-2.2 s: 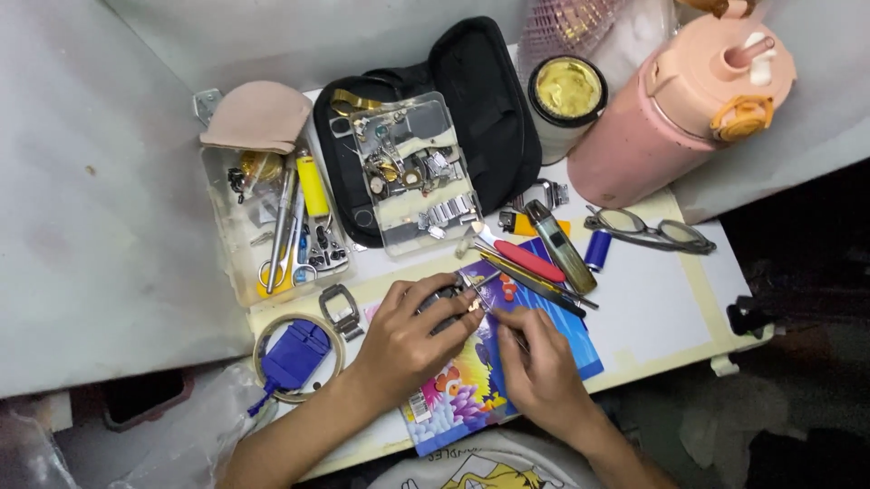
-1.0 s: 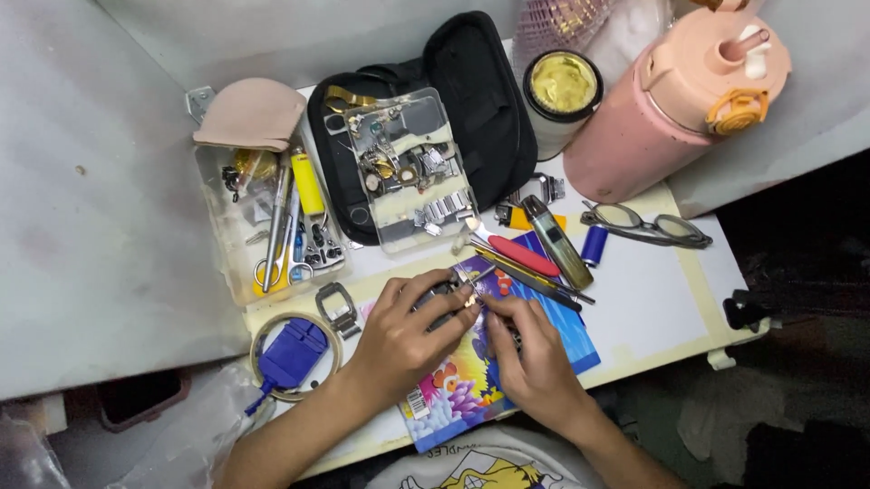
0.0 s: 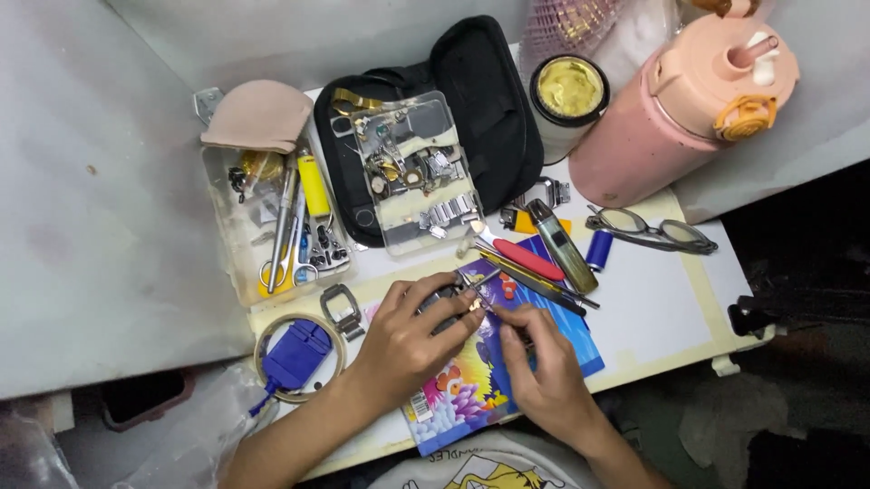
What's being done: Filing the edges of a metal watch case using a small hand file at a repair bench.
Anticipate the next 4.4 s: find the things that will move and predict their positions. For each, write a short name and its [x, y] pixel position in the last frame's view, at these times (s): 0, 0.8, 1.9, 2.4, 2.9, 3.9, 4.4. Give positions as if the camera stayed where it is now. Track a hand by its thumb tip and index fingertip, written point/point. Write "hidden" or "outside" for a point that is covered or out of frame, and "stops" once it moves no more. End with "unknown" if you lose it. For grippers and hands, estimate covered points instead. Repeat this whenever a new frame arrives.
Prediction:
right hand: [505, 333]/[496, 314] [499, 316]/[488, 290] [494, 325]/[493, 320] [506, 331]/[500, 317] [489, 316]/[486, 303] [497, 315]/[484, 306] [507, 327]/[496, 322]

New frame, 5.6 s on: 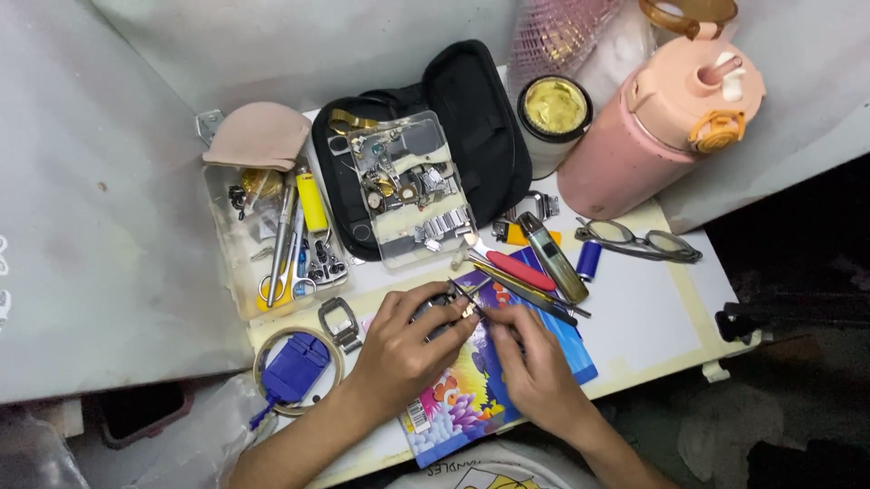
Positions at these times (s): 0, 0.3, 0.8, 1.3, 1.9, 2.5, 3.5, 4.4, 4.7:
right hand: [499, 329]/[486, 321] [495, 329]/[483, 319] [508, 341]/[498, 335] [502, 333]/[491, 323] [499, 330]/[486, 322] stops

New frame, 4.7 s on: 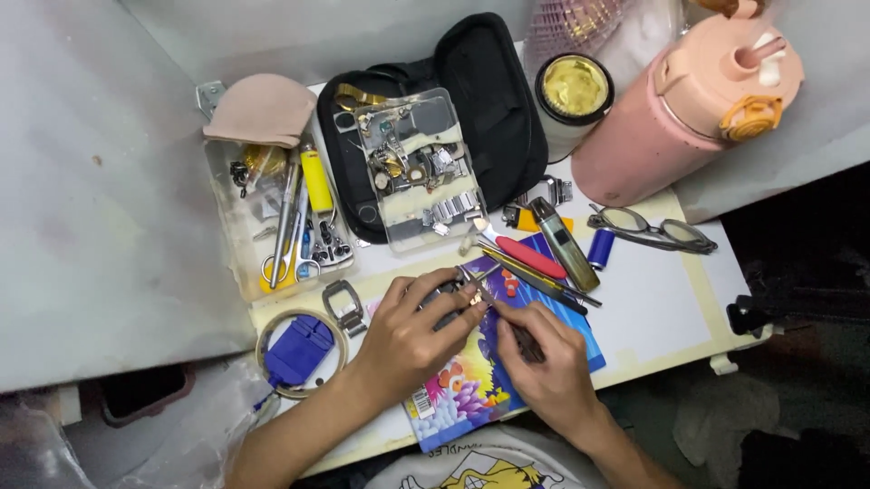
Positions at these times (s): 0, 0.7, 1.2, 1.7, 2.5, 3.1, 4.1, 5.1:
right hand: [499, 325]/[494, 311] [509, 346]/[507, 322] [495, 323]/[490, 303] [501, 335]/[495, 312] [493, 318]/[488, 305] [496, 324]/[492, 303] stops

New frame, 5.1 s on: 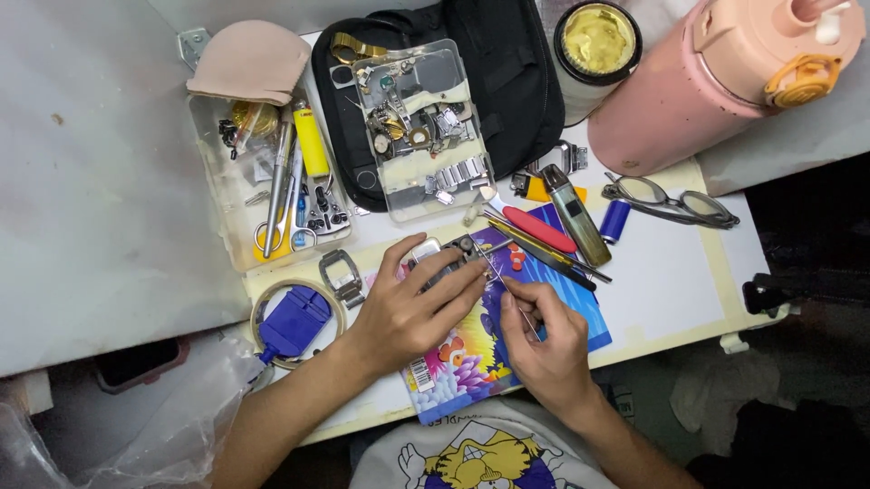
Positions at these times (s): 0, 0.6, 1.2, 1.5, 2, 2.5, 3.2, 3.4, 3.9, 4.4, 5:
small metal hand file: [507, 289] [505, 287] [506, 290] [502, 287] [507, 296] [503, 289] [511, 298] [500, 281] [507, 292] [495, 273] [497, 272]
right hand: [505, 304]/[507, 287] [506, 308]/[509, 290] [506, 308]/[508, 293] [500, 307]/[501, 291] [504, 317]/[504, 300] [502, 309]/[500, 298] [509, 318]/[509, 304] [498, 301]/[495, 292] [506, 313]/[504, 300] [494, 291]/[493, 281] [498, 292]/[497, 283]

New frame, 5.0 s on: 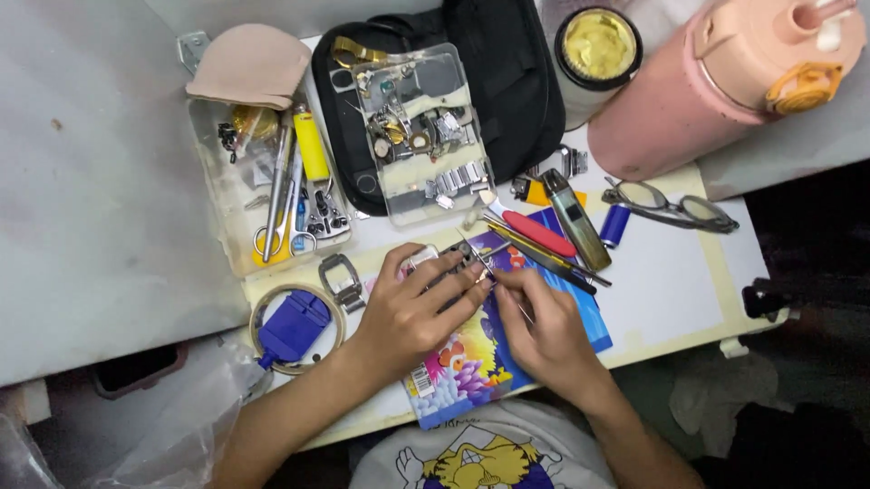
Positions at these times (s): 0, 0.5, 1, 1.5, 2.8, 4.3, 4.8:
small metal hand file: [496, 277] [508, 298] [503, 287] [508, 296] [505, 292] [506, 291] [501, 284]
right hand: [497, 298]/[496, 288] [509, 316]/[507, 300] [505, 305]/[505, 296] [508, 316]/[508, 298] [506, 313]/[503, 299] [510, 313]/[507, 296] [503, 295]/[495, 289]

